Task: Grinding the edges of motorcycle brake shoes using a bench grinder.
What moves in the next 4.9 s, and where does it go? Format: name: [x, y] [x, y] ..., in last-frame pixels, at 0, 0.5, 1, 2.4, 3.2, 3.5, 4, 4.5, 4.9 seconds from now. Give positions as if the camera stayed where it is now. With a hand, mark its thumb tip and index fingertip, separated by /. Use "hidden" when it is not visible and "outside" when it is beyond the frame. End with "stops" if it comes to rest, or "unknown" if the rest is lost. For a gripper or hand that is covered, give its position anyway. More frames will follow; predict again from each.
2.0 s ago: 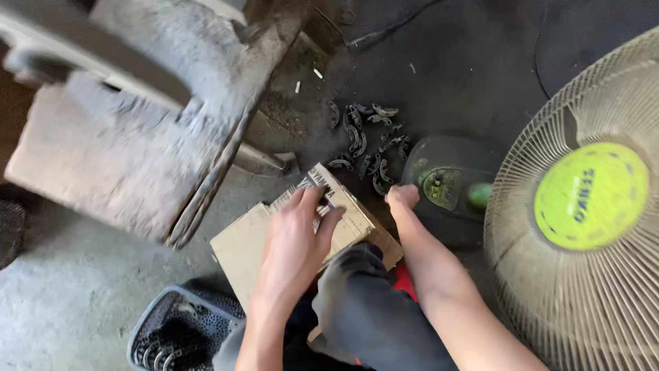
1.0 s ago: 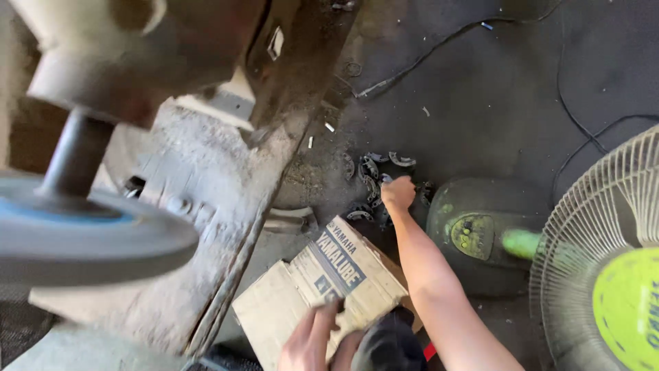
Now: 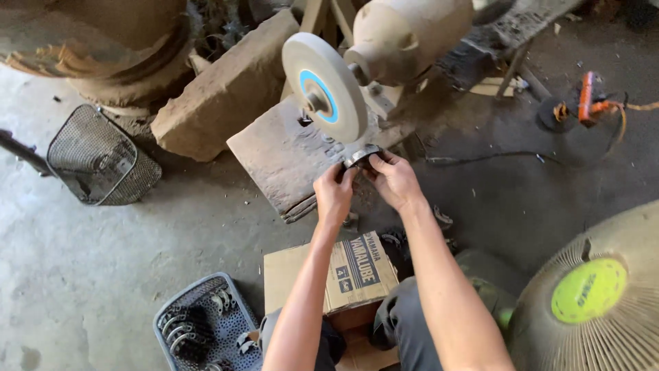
curved metal brake shoe: [361, 156] [350, 153] [347, 153] [341, 158] [347, 156] [349, 154] [343, 155] [342, 156] [342, 160]
left hand: [353, 169]/[348, 169] [343, 156]/[342, 155] [341, 154]/[337, 150] [338, 163]/[336, 164] [346, 162]/[341, 159] [345, 162]/[339, 156] [335, 169]/[331, 162] [340, 168]/[337, 163] [342, 163]/[336, 157]
right hand: [374, 155]/[369, 152] [365, 149]/[360, 147] [364, 149]/[359, 144] [356, 149]/[352, 144] [365, 146]/[359, 141] [364, 146]/[360, 141] [354, 153]/[348, 150] [354, 150]/[350, 145] [360, 150]/[354, 145]

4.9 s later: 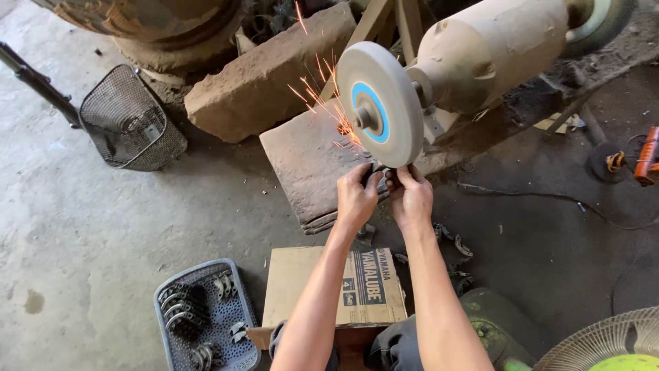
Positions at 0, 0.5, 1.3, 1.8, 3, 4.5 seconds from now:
left hand: [379, 174]/[375, 166] [374, 173]/[371, 165] [383, 180]/[380, 180] [377, 180]/[377, 177] [373, 176]/[372, 169] [355, 179]/[356, 169]
right hand: [402, 163]/[397, 156] [397, 161]/[391, 155] [400, 160]/[397, 154] [392, 161]/[388, 161] [394, 162]/[391, 157] [381, 167]/[377, 163]

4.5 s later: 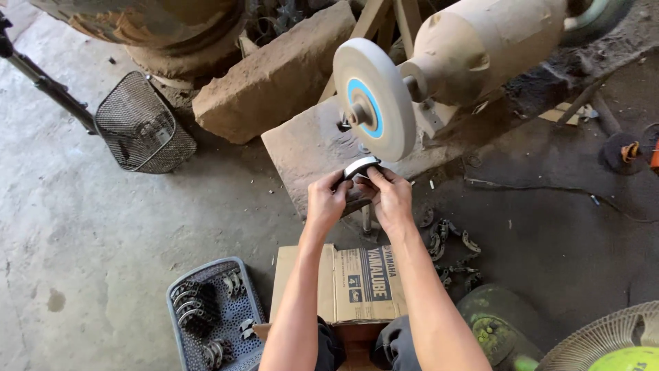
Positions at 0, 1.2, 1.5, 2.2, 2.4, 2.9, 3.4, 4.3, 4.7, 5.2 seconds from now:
curved metal brake shoe: [360, 167] [363, 165] [365, 165] [358, 163] [357, 168] [384, 168] [382, 166] [385, 171] [383, 172] [378, 165]
left hand: [346, 181]/[347, 171] [351, 180]/[352, 172] [355, 180]/[354, 173] [348, 178]/[346, 166] [343, 182]/[341, 170] [383, 181]/[384, 185] [379, 181]/[382, 185] [382, 173]/[378, 169] [381, 175]/[375, 169] [367, 179]/[362, 171]
right hand: [372, 169]/[369, 165] [377, 167]/[372, 162] [379, 166]/[375, 160] [372, 165]/[368, 160] [369, 171]/[365, 165] [397, 159]/[393, 156] [394, 159]/[391, 156] [407, 160]/[402, 156] [403, 160]/[399, 154] [393, 165]/[386, 159]

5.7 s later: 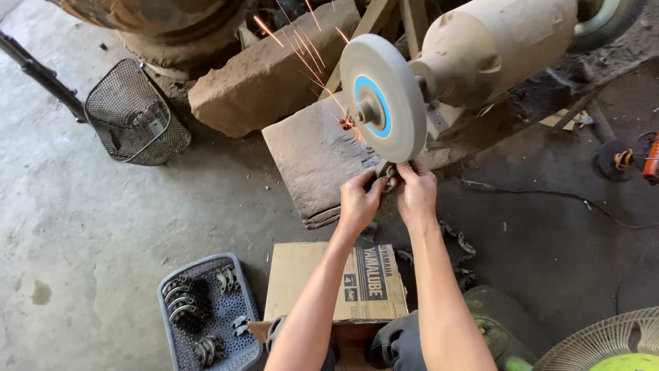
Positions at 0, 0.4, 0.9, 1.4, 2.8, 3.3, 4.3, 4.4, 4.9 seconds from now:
curved metal brake shoe: [385, 170] [386, 172] [355, 170] [359, 165] [383, 170] [370, 172] [373, 168] [372, 167] [339, 187]
left hand: [384, 180]/[382, 181] [385, 176]/[382, 172] [342, 185]/[340, 176] [353, 178]/[351, 177] [374, 167]/[376, 171] [365, 185]/[371, 186] [364, 174]/[365, 159] [360, 175]/[361, 160] [335, 215]/[335, 204]
right hand: [400, 158]/[396, 154] [407, 159]/[402, 152] [365, 173]/[360, 168] [375, 165]/[371, 160] [400, 169]/[395, 167] [382, 165]/[378, 164] [394, 165]/[387, 161] [390, 164]/[384, 161] [349, 179]/[342, 178]

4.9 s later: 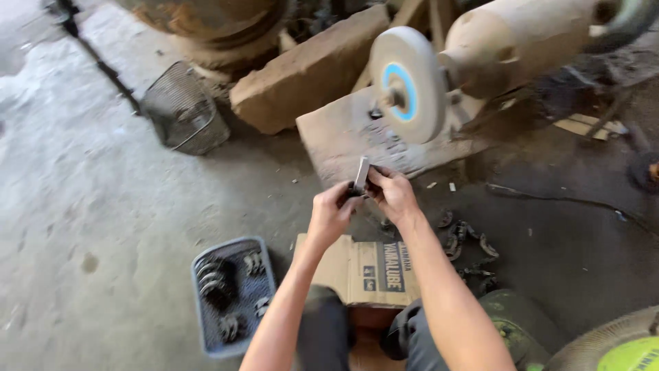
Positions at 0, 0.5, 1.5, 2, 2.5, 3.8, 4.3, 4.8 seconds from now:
curved metal brake shoe: [362, 175] [302, 225] [402, 159] [394, 152] [389, 153] [308, 209] [252, 249] [257, 237]
left hand: [357, 199]/[357, 190] [305, 254]/[303, 234] [389, 169]/[388, 168] [385, 164]/[383, 163] [381, 160]/[377, 152] [309, 234]/[308, 217] [259, 254]/[256, 254] [263, 235]/[260, 236]
right hand: [372, 169]/[366, 168] [300, 218]/[297, 221] [416, 161]/[411, 158] [407, 154]/[402, 152] [405, 154]/[400, 151] [306, 201]/[301, 206] [279, 222]/[280, 223] [290, 216]/[292, 218]

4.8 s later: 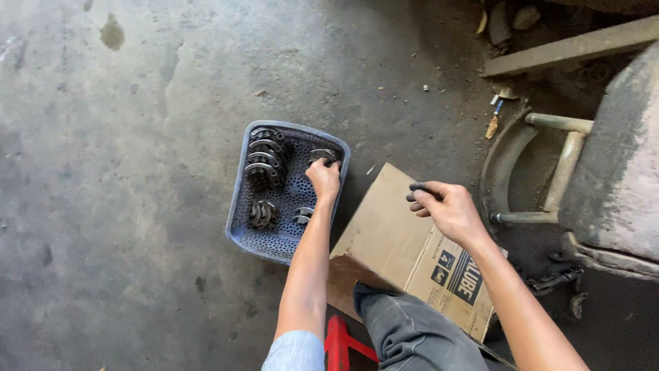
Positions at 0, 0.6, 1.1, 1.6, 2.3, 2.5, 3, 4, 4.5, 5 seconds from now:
curved metal brake shoe: [322, 155] [331, 198] stops
curved metal brake shoe: hidden hidden hidden hidden hidden hidden [517, 269] outside outside outside
left hand: [337, 161]/[331, 159] [426, 212]/[428, 200] outside outside outside/[623, 370] outside outside/[541, 342] outside outside outside
right hand: [418, 192]/[412, 189] [452, 226]/[449, 225] outside [535, 319]/[538, 322] [527, 294]/[530, 305] [512, 277]/[519, 289] [514, 267]/[520, 275] outside outside outside

